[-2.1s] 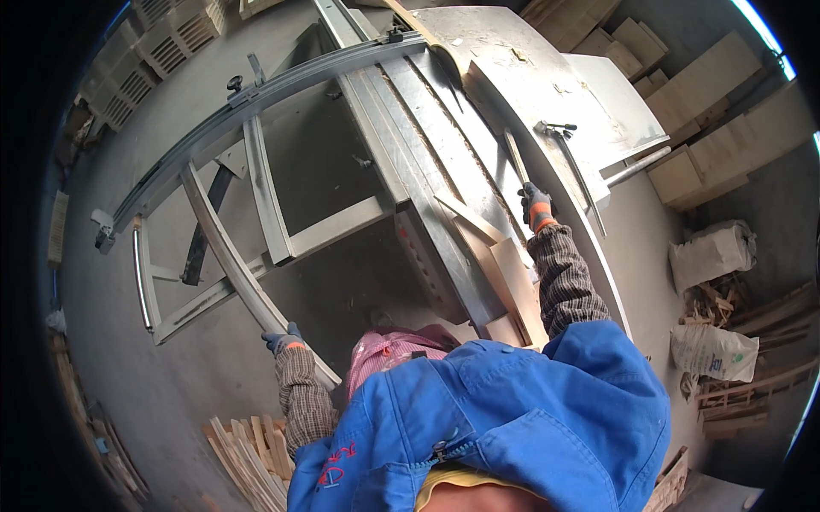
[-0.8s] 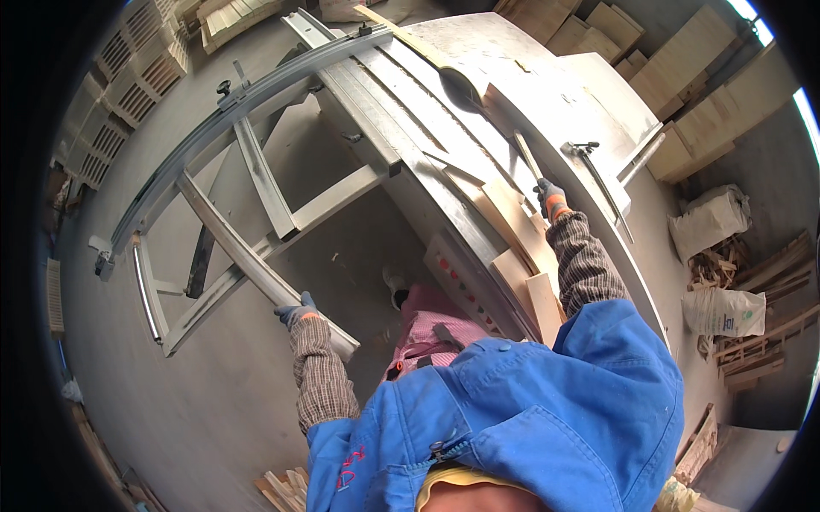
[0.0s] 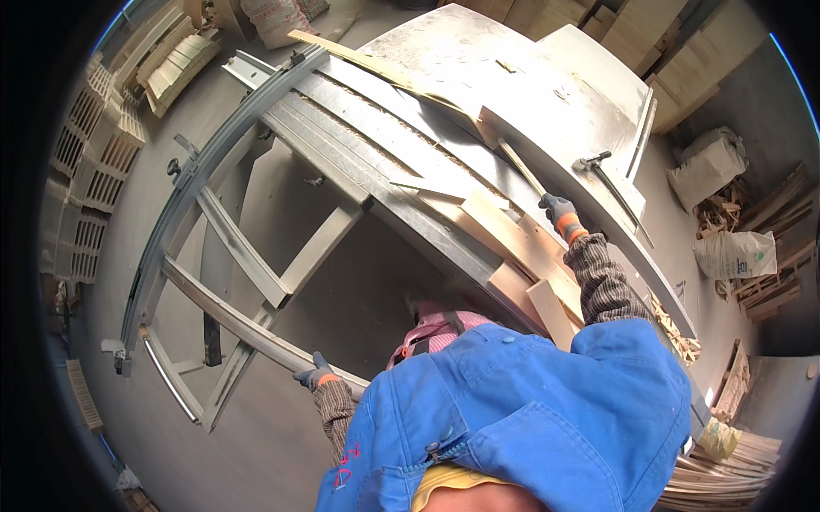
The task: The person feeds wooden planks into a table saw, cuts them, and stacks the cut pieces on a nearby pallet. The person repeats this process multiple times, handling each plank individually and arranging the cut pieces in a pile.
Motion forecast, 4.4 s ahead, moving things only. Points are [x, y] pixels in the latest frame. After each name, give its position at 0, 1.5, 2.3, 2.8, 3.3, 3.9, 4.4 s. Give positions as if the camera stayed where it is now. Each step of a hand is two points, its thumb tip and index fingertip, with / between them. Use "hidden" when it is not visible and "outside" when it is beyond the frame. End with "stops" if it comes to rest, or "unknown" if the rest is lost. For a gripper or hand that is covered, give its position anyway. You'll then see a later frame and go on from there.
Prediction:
long narrow wooden plank: [391, 74] [410, 79] [362, 60] [354, 38] [294, 85] [286, 122] [288, 122]
wooden push stick: [523, 170] [425, 186] [450, 185] stops
saw's sliding table with metal frame: [340, 224] [333, 227] [337, 233] [338, 197] stops
left hand: [314, 354]/[292, 377] [316, 361]/[288, 381] [252, 312]/[231, 316] [251, 237]/[237, 235] [286, 100]/[297, 101] [289, 134]/[294, 141] [297, 133]/[298, 139]
right hand: [541, 196]/[538, 205] [443, 212]/[448, 192] [375, 74]/[387, 61] [357, 54]/[369, 41] [276, 63]/[280, 67] [349, 84]/[353, 88] [355, 77]/[361, 81]

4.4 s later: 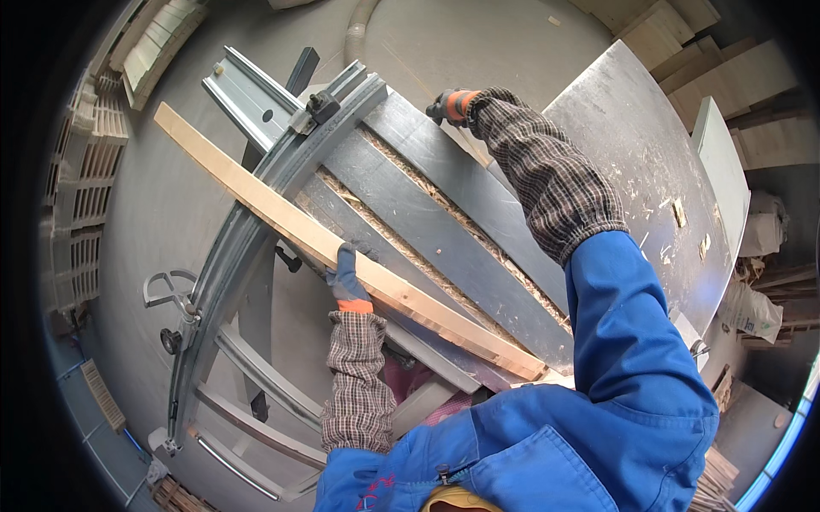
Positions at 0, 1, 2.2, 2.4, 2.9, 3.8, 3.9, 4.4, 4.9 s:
long narrow wooden plank: [336, 253] [351, 237] outside [399, 496] [407, 475] [486, 486] [488, 486] [488, 508] [504, 490]
thin wooden offcut strips: [438, 105] hidden [565, 476] [631, 452] [668, 443] [684, 434] [681, 437] hidden hidden
left hand: [346, 245]/[347, 245] [345, 243]/[354, 242] outside outside outside outside outside outside outside

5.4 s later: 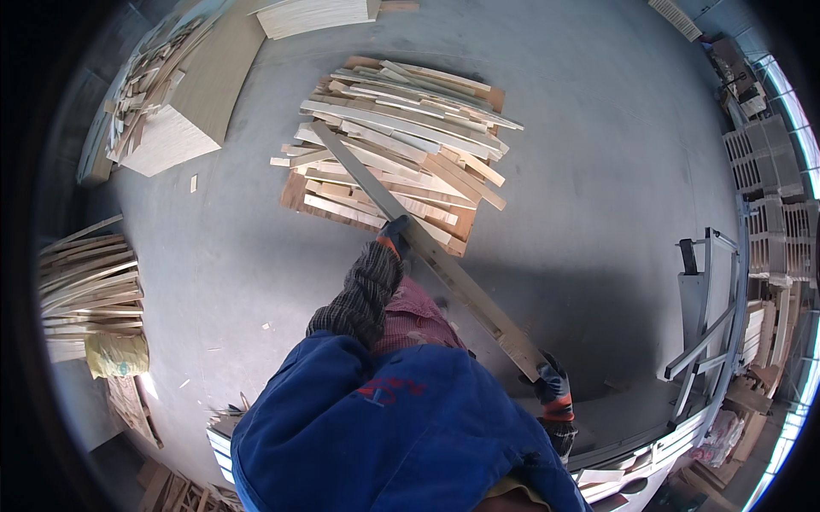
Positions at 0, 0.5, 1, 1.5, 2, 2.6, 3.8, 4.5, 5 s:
long narrow wooden plank: [420, 239] [409, 160] [426, 144] [413, 137] [413, 137] hidden hidden hidden hidden
wooden push stick: hidden hidden hidden hidden hidden [617, 388] [617, 388] [607, 384] [600, 380]
saw's sliding table with metal frame: [685, 390] [685, 390] [685, 390] [685, 390] [685, 390] [685, 390] [676, 399] [612, 399] [612, 399]
left hand: [403, 217]/[407, 214] [378, 164]/[377, 166] [315, 276]/[316, 277] [334, 231]/[334, 233] [380, 214]/[381, 213] [566, 259]/[567, 254] [654, 337]/[668, 316] [679, 243]/[694, 236] [682, 251]/[694, 240]
right hand: [545, 365]/[539, 350] [509, 188]/[505, 184] [526, 155]/[526, 156] [504, 205]/[516, 208] [481, 365]/[478, 373] [530, 394]/[527, 399] [609, 382]/[601, 386] [594, 378]/[592, 379] [584, 372]/[581, 373]

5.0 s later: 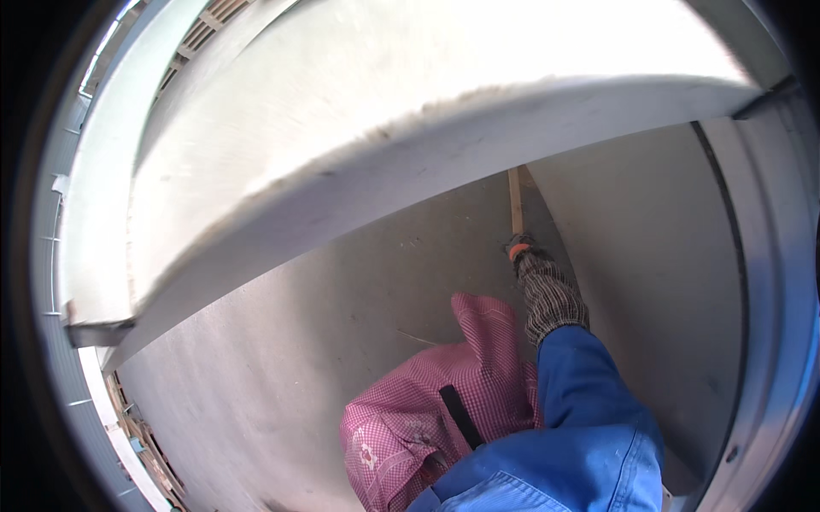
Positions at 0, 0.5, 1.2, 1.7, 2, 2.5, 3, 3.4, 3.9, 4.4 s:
wooden push stick: [515, 202] [486, 289] hidden hidden hidden hidden hidden hidden hidden hidden
saw's sliding table with metal frame: [474, 77] [474, 77] [586, 129] [545, 119] [537, 112] [631, 98] [491, 140] [448, 151] [593, 41] [593, 41]
left hand: [187, 492]/[154, 481] [192, 484]/[155, 460] [240, 462]/[183, 434] [250, 463]/[186, 438] [247, 477]/[181, 452] [249, 497]/[181, 464] [257, 497]/[190, 465] [223, 456]/[168, 436] [359, 323]/[315, 231] unknown
right hand: [509, 241]/[512, 243] [478, 305]/[474, 311] unknown

